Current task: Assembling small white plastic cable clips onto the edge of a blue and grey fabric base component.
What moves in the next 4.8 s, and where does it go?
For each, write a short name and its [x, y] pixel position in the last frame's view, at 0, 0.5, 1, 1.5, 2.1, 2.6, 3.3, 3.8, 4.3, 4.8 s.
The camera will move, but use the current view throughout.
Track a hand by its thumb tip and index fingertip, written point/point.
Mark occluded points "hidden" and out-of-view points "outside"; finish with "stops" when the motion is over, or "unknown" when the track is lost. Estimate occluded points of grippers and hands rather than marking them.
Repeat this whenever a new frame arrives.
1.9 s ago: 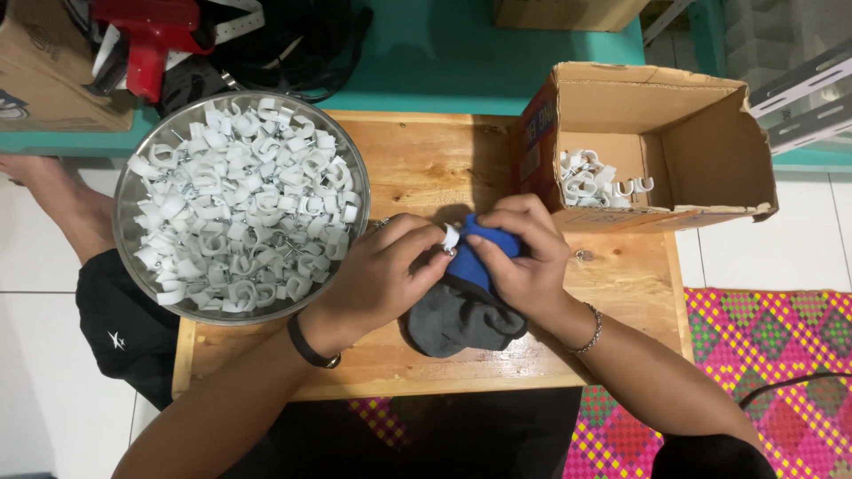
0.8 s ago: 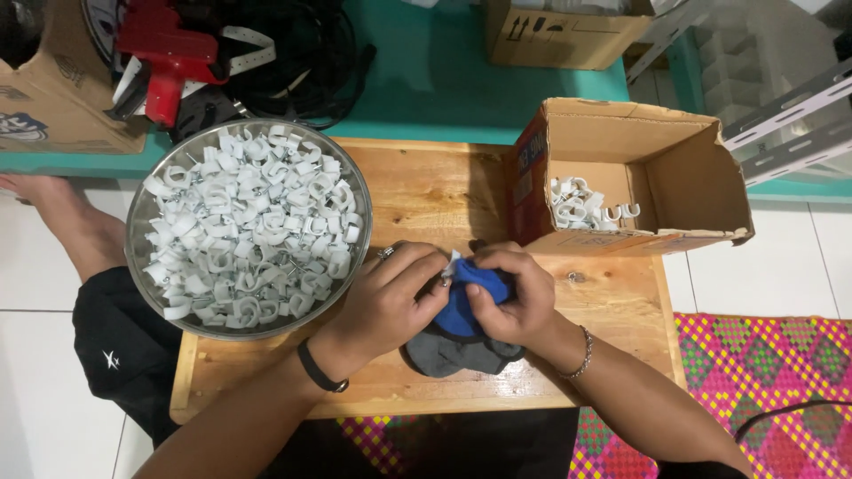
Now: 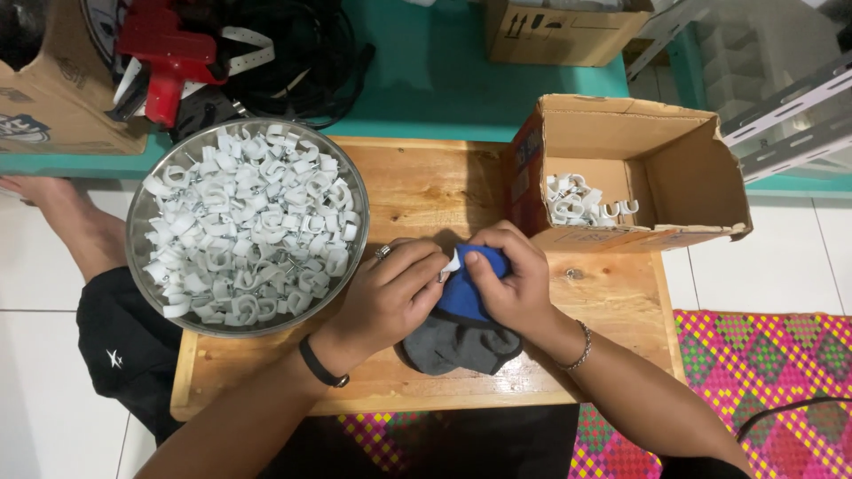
right hand: [471, 249]/[470, 247] [460, 280]/[462, 271] [471, 256]/[466, 251] [462, 262]/[459, 257] [472, 248]/[467, 247] [450, 277]/[452, 266] [466, 263]/[466, 254] [468, 260]/[475, 255] [460, 265]/[467, 261] [464, 269]/[466, 265]

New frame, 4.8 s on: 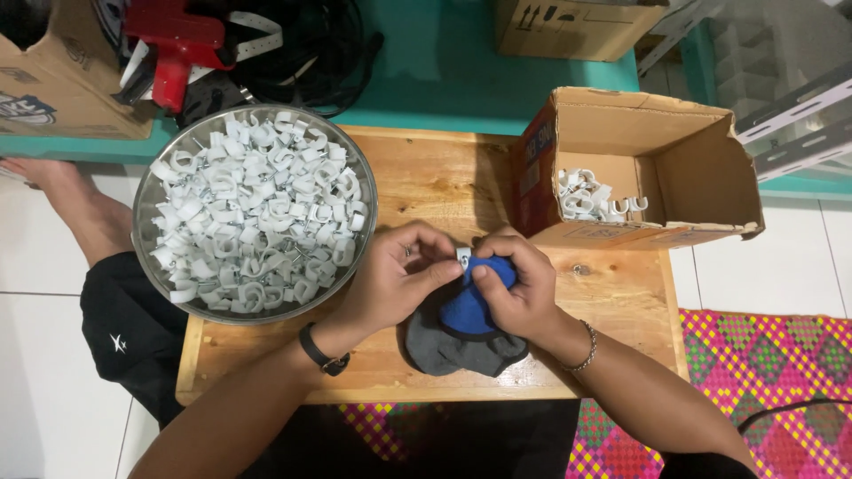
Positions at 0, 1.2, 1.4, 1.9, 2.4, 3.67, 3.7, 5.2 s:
left hand: [463, 264]/[458, 247] [462, 260]/[473, 259] [453, 258]/[469, 256] [459, 258]/[472, 257] [462, 264]/[473, 263] [457, 258]/[464, 257] [456, 257]/[462, 255] [465, 263]/[471, 260]

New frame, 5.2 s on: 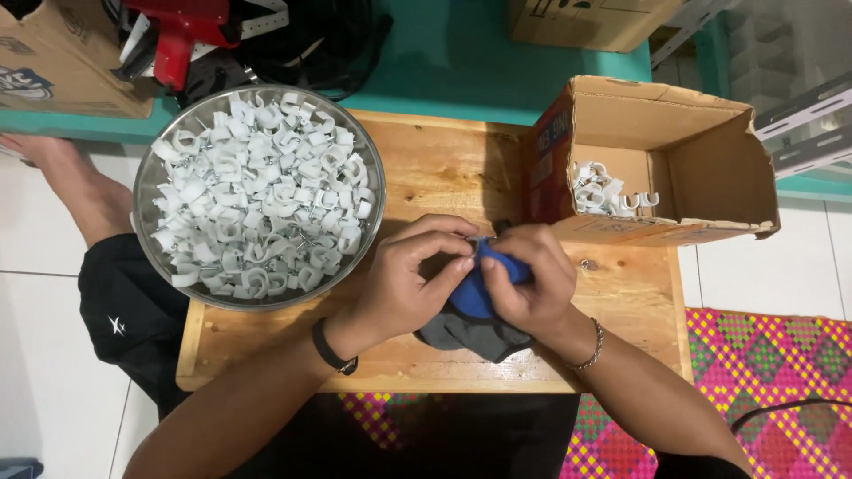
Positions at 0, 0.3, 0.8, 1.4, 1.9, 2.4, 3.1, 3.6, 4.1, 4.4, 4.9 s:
left hand: [475, 254]/[481, 251] [473, 255]/[476, 252] [471, 257]/[475, 252] [465, 248]/[474, 244] [468, 249]/[472, 249] [468, 248]/[476, 246] [469, 248]/[477, 245] [473, 250]/[482, 253] [471, 252]/[483, 254] [468, 249]/[479, 246] [463, 242]/[472, 240]

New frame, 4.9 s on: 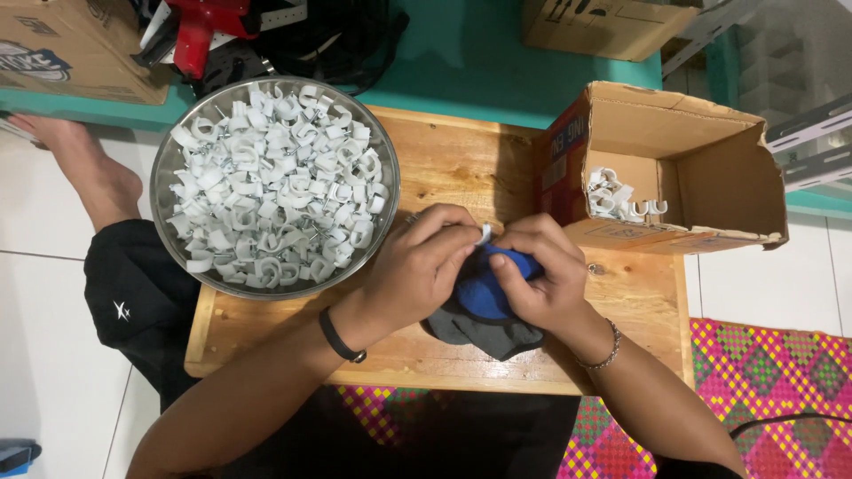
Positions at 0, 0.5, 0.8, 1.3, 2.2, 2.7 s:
blue and grey cloth: [486, 302] [481, 306] [481, 299] [483, 295] [480, 291] [487, 282]
right hand: [490, 250]/[494, 246] [495, 269]/[496, 260] [490, 248]/[488, 242] [496, 242]/[498, 234] [489, 245]/[495, 238] [513, 229]/[517, 223]

